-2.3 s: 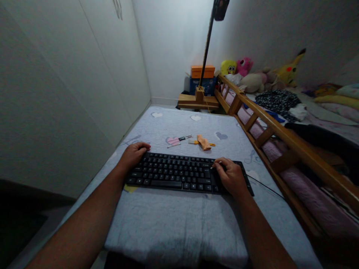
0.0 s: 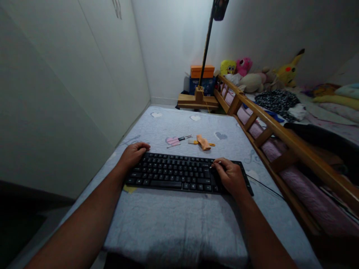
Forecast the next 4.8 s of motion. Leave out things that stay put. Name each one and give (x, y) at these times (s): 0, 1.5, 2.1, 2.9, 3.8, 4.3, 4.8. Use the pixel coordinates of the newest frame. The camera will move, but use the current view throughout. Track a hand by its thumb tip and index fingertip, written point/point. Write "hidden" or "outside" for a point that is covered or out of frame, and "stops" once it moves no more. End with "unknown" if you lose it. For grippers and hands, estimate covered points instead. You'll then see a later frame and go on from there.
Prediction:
cotton swab: (214, 164) (216, 164) (220, 164) (223, 164) (224, 164) (227, 163) (228, 163)
right hand: (216, 164)/(213, 167) (217, 163)/(214, 167) (220, 163)/(218, 167) (224, 163)/(222, 167) (225, 162)/(223, 167) stops

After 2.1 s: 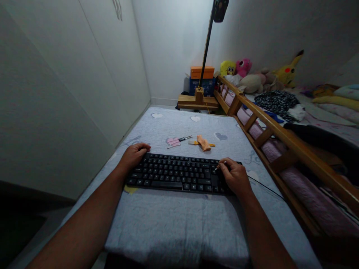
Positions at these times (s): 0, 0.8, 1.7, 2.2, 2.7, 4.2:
cotton swab: (220, 165) (224, 165) (225, 165) (228, 164) (228, 163) (230, 166)
right hand: (221, 164)/(219, 168) (224, 164)/(223, 168) (226, 163)/(224, 167) (228, 162)/(226, 167) (228, 163)/(226, 167) (231, 166)/(229, 169)

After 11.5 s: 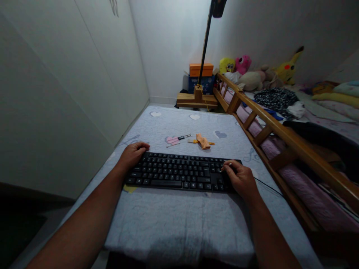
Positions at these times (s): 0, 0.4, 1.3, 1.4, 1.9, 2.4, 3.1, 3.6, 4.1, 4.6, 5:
cotton swab: (225, 167) (225, 167) (225, 167) (225, 167) (225, 167) (225, 167) (222, 169) (225, 168) (223, 168) (220, 167) (216, 165)
right hand: (225, 166)/(224, 170) (225, 166)/(223, 170) (225, 166)/(223, 169) (225, 166)/(223, 169) (226, 166)/(224, 169) (226, 166)/(223, 169) (222, 167)/(220, 171) (225, 166)/(223, 170) (223, 167)/(222, 170) (220, 166)/(217, 170) (217, 164)/(216, 168)

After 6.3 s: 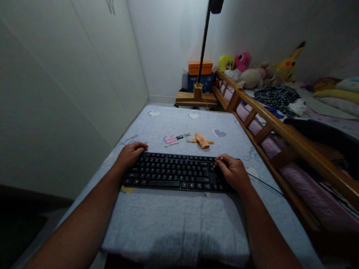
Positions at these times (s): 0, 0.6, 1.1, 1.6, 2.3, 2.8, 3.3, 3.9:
right hand: (218, 161)/(216, 165) (215, 162)/(212, 166) (218, 162)/(216, 166) (214, 163)/(211, 166) (213, 164)/(211, 168) (214, 166)/(212, 170) (217, 169)/(214, 172) (216, 168)/(213, 172)

